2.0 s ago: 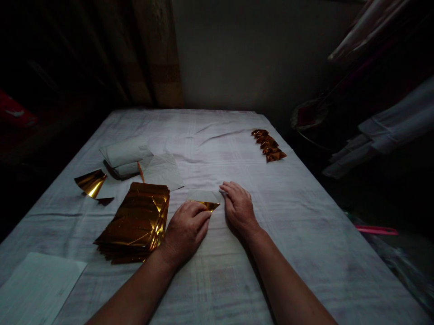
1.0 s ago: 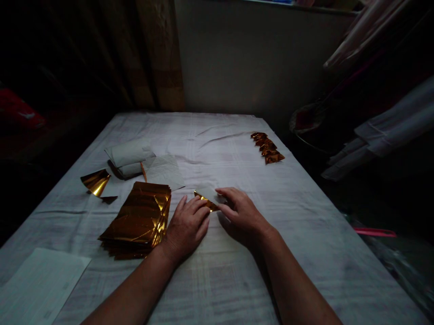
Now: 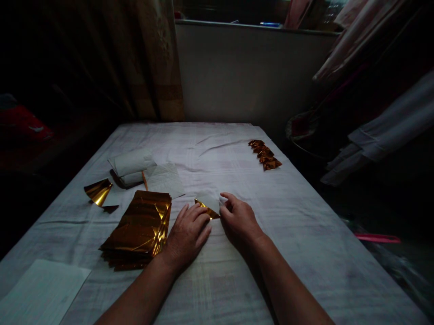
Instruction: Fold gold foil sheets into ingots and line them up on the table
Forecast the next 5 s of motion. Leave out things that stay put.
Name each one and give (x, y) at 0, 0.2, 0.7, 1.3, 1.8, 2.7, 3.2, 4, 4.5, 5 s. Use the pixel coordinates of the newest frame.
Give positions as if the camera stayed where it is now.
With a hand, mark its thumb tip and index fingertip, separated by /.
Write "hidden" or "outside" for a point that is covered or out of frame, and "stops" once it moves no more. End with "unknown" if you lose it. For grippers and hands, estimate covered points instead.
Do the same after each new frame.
left hand: (207, 226)/(211, 221) (207, 224)/(211, 221) (198, 223)/(207, 213) (197, 219)/(202, 205) (199, 218)/(202, 210) (199, 214)/(200, 208) (198, 214)/(197, 215) (204, 216)/(201, 219) (200, 216)/(201, 211) (200, 215)/(203, 212)
right hand: (223, 207)/(219, 195) (226, 207)/(220, 193) (214, 219)/(213, 218) (211, 224)/(209, 217) (209, 219)/(212, 217) (221, 211)/(219, 212) (218, 210)/(217, 210) (222, 212)/(228, 197) (221, 213)/(224, 198) (221, 217)/(220, 206)

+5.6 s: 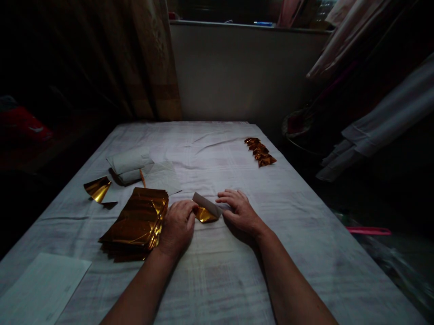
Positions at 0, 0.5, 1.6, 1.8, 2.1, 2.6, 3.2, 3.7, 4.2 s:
left hand: (191, 211)/(198, 209) (205, 216)/(202, 205) (205, 214)/(205, 216) (207, 216)/(205, 217) (207, 217)/(205, 217) (207, 217)/(205, 217) (205, 217)/(204, 217) (196, 215)/(205, 211) (196, 212)/(199, 216)
right hand: (227, 212)/(216, 204) (223, 212)/(210, 211) (212, 209)/(211, 211) (212, 209)/(212, 211) (211, 211)/(211, 208) (214, 209)/(211, 208) (219, 206)/(213, 204) (220, 203)/(212, 197) (211, 213)/(207, 214)

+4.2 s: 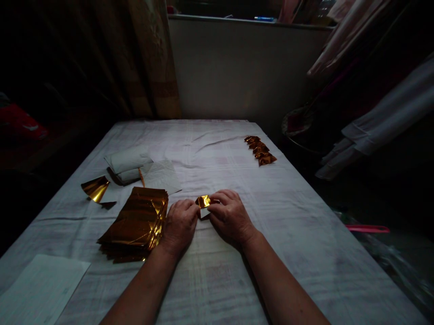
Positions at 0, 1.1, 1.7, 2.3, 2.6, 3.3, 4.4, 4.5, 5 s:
left hand: (196, 212)/(199, 216) (204, 214)/(202, 214) (207, 215)/(202, 214) (206, 212)/(202, 212) (207, 213)/(202, 213) (206, 213)/(202, 213) (191, 209)/(195, 202) stops
right hand: (212, 212)/(208, 213) (217, 214)/(213, 212) (214, 209)/(212, 205) (218, 205)/(213, 194) (215, 210)/(211, 195) (216, 205)/(214, 204) (214, 211)/(211, 209) stops

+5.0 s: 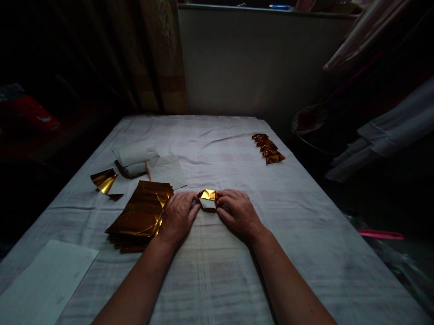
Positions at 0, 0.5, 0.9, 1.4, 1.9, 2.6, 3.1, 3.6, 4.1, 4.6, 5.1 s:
left hand: (197, 204)/(198, 200) (199, 204)/(202, 200) (201, 205)/(203, 205) (199, 201)/(199, 201) (198, 199)/(199, 197) (201, 202)/(202, 201) (198, 202)/(202, 202) (213, 198)/(204, 198) (197, 202)/(200, 199) (200, 200)/(202, 196) (204, 200)/(202, 202)
right hand: (220, 208)/(217, 207) (219, 205)/(215, 206) (220, 205)/(215, 205) (220, 200)/(217, 200) (220, 195)/(218, 195) (211, 197)/(218, 199) (224, 197)/(224, 200) (224, 197)/(224, 200) (224, 198)/(220, 198) (219, 203)/(216, 196) (222, 195)/(220, 199)

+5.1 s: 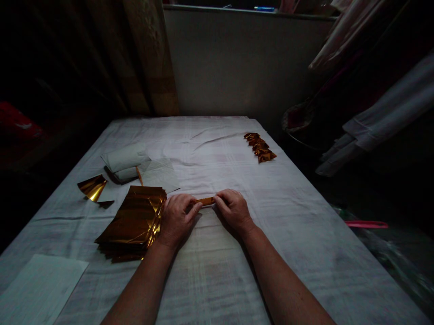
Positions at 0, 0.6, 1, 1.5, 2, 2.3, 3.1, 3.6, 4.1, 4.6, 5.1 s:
folded gold foil sheet: (205, 202) (206, 205) (206, 203) (206, 203) (206, 204) (205, 203) (206, 202) (207, 202) (208, 194) stops
left hand: (197, 202)/(196, 204) (195, 203)/(195, 198) (195, 202)/(196, 201) (196, 202)/(195, 201) (189, 199)/(192, 199) (197, 201)/(195, 200) unknown
right hand: (215, 197)/(214, 201) (214, 198)/(214, 196) (212, 199)/(215, 198) (220, 195)/(219, 197) (221, 195)/(220, 198) (218, 195)/(219, 198) (211, 207)/(215, 196) (220, 199)/(218, 199) (222, 194)/(219, 195) stops

